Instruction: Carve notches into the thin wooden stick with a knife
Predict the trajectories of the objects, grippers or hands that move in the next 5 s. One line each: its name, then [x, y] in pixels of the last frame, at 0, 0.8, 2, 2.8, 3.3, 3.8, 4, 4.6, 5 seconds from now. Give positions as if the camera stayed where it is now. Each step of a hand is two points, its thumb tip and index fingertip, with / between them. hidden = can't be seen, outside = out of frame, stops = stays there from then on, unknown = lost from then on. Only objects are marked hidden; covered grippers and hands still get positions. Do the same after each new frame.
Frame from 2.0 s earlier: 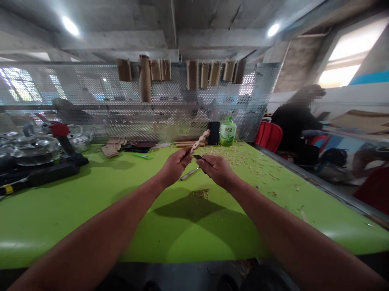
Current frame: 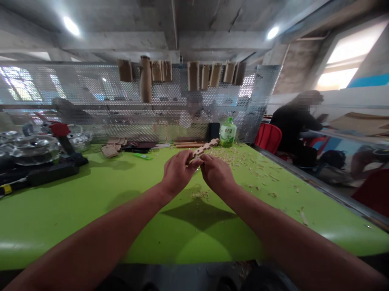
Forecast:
thin notched wooden stick: [201, 150] [198, 148] [196, 148] [191, 148] [195, 146] [195, 150] stops
right hand: [201, 162]/[200, 166] [198, 163]/[194, 160] [198, 162]/[196, 163] [200, 156]/[205, 157] [201, 157]/[200, 162] [202, 156]/[205, 161] [202, 156]/[205, 161] [201, 157]/[205, 166] [200, 158]/[204, 167]

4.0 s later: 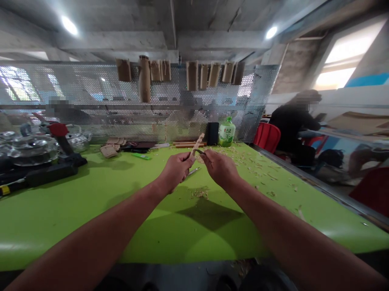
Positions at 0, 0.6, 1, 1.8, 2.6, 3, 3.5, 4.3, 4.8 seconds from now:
left hand: [197, 158]/[198, 160] [197, 161]/[197, 166] [196, 161]/[196, 167] [196, 159]/[199, 162] [197, 161]/[197, 165] [198, 161]/[199, 166] [191, 158]/[193, 154] [197, 159]/[198, 158] [199, 159]/[192, 159]
right hand: [201, 156]/[205, 161] [200, 157]/[204, 166] [199, 158]/[204, 167] [200, 157]/[205, 165] [199, 158]/[204, 167] [198, 159]/[202, 169] [199, 157]/[204, 167] [197, 160]/[200, 163] [197, 162]/[198, 165]

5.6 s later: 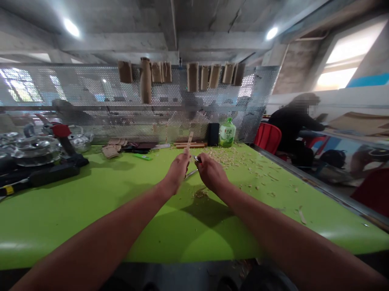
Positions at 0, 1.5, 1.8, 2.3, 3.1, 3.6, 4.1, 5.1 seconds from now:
black and orange utility knife: [199, 160] [211, 157] [208, 164] [214, 165] [212, 170] stops
left hand: [188, 150]/[191, 158] [188, 154]/[189, 155] [190, 156]/[193, 155] [186, 157]/[190, 158] [184, 155]/[189, 159] [181, 154]/[186, 158] [184, 156]/[186, 159] [185, 158]/[189, 160]
right hand: [197, 162]/[197, 164] [204, 154]/[207, 160] [202, 152]/[202, 159] [212, 154]/[209, 162] [208, 164]/[208, 173] [205, 165]/[208, 173] [205, 168]/[208, 175] [204, 169]/[206, 175]

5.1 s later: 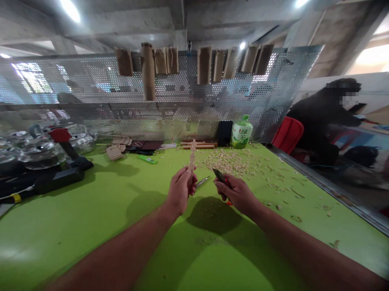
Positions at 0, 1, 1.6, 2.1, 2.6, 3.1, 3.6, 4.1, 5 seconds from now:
thin notched wooden stick: [191, 162] [207, 169] [207, 170] [208, 170] [208, 170] [208, 171] [207, 172] [206, 171] [197, 159]
black and orange utility knife: [222, 183] [216, 183] [216, 183] [215, 185] [215, 184] [215, 184] [216, 182] [215, 181] [221, 176]
left hand: [193, 169]/[197, 170] [206, 179]/[206, 189] [206, 180]/[205, 191] [205, 180]/[205, 191] [205, 179]/[204, 191] [207, 180]/[204, 193] [206, 183]/[203, 192] [204, 182]/[201, 191] [199, 173]/[200, 179]
right hand: [215, 183]/[217, 187] [212, 185]/[219, 193] [212, 186]/[219, 193] [212, 186]/[218, 193] [212, 186]/[218, 193] [213, 185]/[218, 192] [213, 185]/[219, 190] [212, 183]/[220, 188] [219, 178]/[214, 177]

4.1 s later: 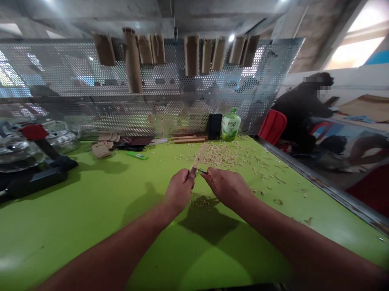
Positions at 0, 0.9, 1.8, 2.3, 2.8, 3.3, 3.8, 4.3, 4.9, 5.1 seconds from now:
thin notched wooden stick: [196, 163] [186, 152] [203, 162] [202, 163] [202, 160] [167, 145] [192, 157] [201, 160] stops
black and orange utility knife: [205, 173] [211, 167] [205, 174] [204, 174] [205, 172] [210, 161] [207, 172] [208, 174] stops
left hand: [194, 174]/[191, 184] [189, 165]/[190, 171] [198, 176]/[194, 187] [197, 176]/[195, 186] [197, 174]/[193, 186] [170, 154]/[172, 159] [197, 172]/[191, 176] [201, 176]/[194, 184] stops
right hand: [202, 175]/[210, 179] [208, 170]/[204, 169] [204, 177]/[208, 183] [204, 178]/[208, 184] [207, 175]/[210, 181] [213, 165]/[215, 171] [205, 174]/[209, 181] [204, 176]/[211, 184] stops

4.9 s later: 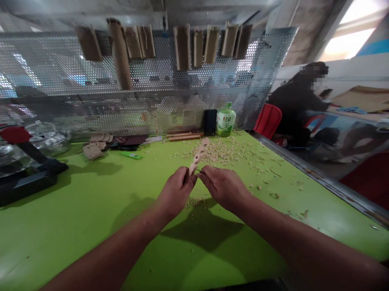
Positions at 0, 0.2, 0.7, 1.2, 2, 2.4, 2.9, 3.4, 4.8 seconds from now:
thin notched wooden stick: [196, 158] [196, 159] [196, 159] [196, 160] [195, 158] [173, 143] [193, 156] [197, 160] [198, 160]
black and orange utility knife: [202, 173] [202, 173] [202, 173] [200, 172] [199, 171] [201, 162] [202, 170] stops
left hand: [196, 174]/[190, 183] [197, 175]/[190, 183] [196, 175]/[189, 183] [194, 173]/[189, 185] [195, 173]/[190, 185] [173, 158]/[177, 165] [191, 169]/[193, 182] [194, 171]/[192, 188] [194, 173]/[193, 189]
right hand: [199, 175]/[206, 182] [199, 175]/[206, 182] [199, 175]/[206, 182] [198, 174]/[204, 179] [199, 172]/[205, 177] [200, 163]/[205, 169] [198, 172]/[204, 178] stops

